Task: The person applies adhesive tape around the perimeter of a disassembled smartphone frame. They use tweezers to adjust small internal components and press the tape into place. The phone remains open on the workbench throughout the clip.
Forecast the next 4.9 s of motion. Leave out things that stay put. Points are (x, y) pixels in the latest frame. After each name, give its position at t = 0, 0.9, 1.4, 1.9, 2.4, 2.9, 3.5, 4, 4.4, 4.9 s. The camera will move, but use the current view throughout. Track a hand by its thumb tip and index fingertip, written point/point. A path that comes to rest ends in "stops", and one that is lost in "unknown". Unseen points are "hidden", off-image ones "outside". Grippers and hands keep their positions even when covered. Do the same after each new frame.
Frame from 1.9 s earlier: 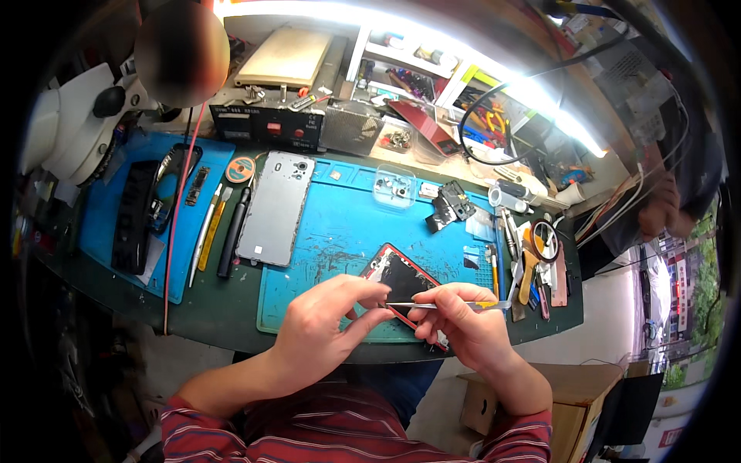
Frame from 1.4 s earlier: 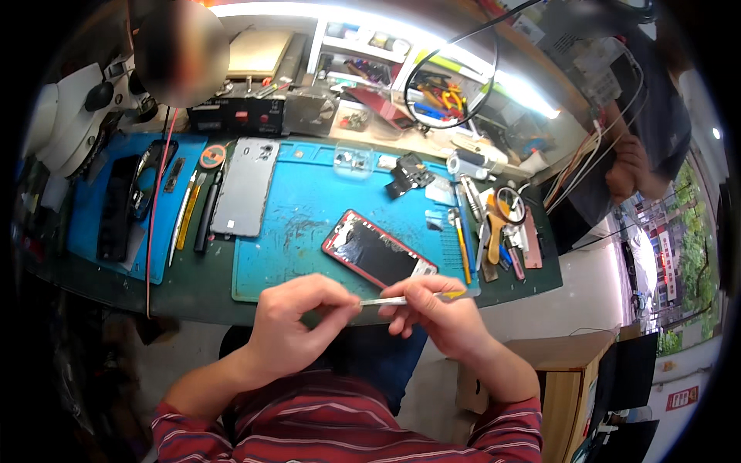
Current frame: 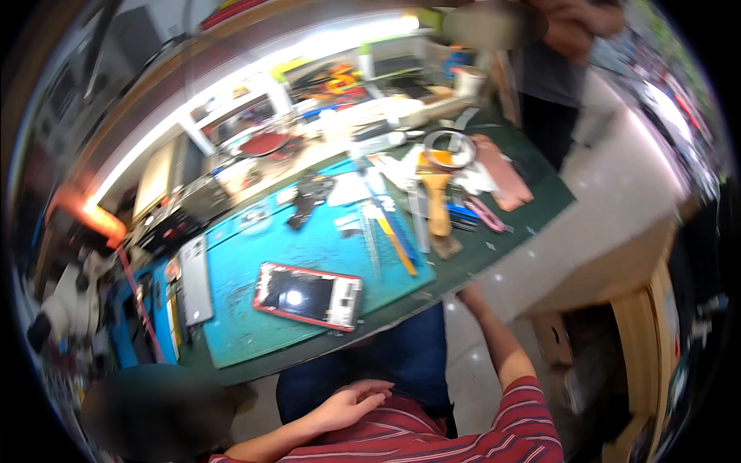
red smartphone frame: (307, 296) (320, 297) (292, 276) (265, 275) (278, 297) (264, 308) stops
small black phone speaker module: hidden hidden hidden (312, 312) (334, 279) stops
thin adhesive tape roll: (449, 149) (449, 149) (449, 149) (449, 149) (449, 149) (449, 149) (449, 151) (558, 165) (408, 312) hidden
left hand: (383, 395)/(392, 382) (309, 328)/(309, 263) (290, 310)/(268, 248) (273, 307)/(231, 248) (291, 325)/(254, 277) (341, 346)/(364, 316) (216, 378)/(206, 366) (202, 367)/(178, 357) (200, 354)/(176, 338) (231, 357)/(202, 337)
right hand: (451, 289)/(456, 292) (423, 277)/(415, 263) (350, 318)/(354, 250) (313, 304)/(301, 288) (349, 259)/(346, 241) (317, 407)/(288, 385) (462, 179)/(455, 164) (540, 196)/(548, 180) (415, 344)/(406, 328) (428, 353)/(413, 344)

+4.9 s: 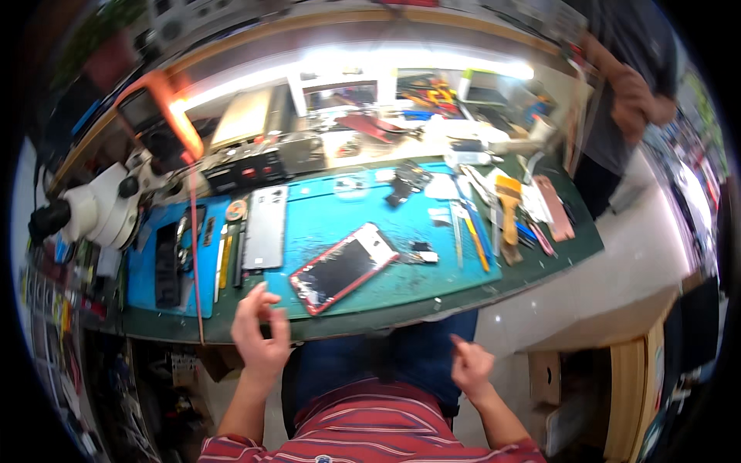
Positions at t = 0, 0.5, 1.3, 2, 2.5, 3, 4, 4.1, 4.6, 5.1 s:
red smartphone frame: (344, 269) (349, 265) (356, 257) stops
small black phone speaker module: (419, 257) (416, 256) (426, 242) stops
long blue tweezers: (478, 226) (478, 226) (478, 226) (478, 226) (478, 226) (478, 226) (478, 226) (478, 226) (478, 218) (511, 210)
left hand: (280, 312)/(258, 283) (347, 305)/(329, 246) (372, 306)/(368, 268) (378, 344)/(383, 324) (376, 338)/(384, 319) stops
right hand: (460, 351)/(452, 339) (438, 267)/(433, 246) (496, 233)/(495, 223) (482, 259)/(480, 244) (514, 253)/(607, 244) (505, 256)/(498, 252) (492, 261)/(481, 244) (487, 259)/(478, 240) (487, 242)/(493, 227) (526, 228)/(531, 219)

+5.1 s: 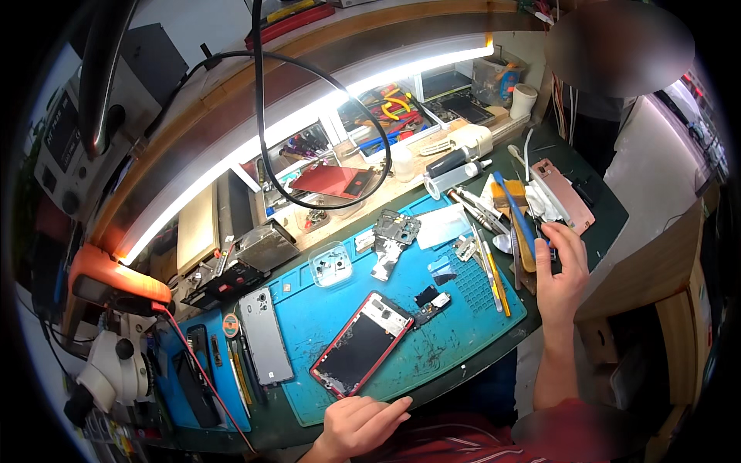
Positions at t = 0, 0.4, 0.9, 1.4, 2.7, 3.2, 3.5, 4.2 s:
white glue dispenser gun: (470, 140) (470, 140) (470, 140) (460, 139) (513, 400) (575, 385) (530, 389) (601, 372)
left hand: (405, 411)/(408, 401) (405, 414)/(405, 401) (412, 448)/(399, 408) (405, 437)/(392, 403) (497, 438)/(535, 417) (498, 449)/(477, 372) outside/(446, 429) (554, 423)/(532, 363)
right hand: (543, 241)/(546, 228) (540, 239)/(540, 227) (534, 211)/(534, 198) (483, 147)/(447, 130) (578, 394)/(644, 275) (541, 413)/(549, 345) (514, 407)/(521, 353) (574, 379)/(584, 337)

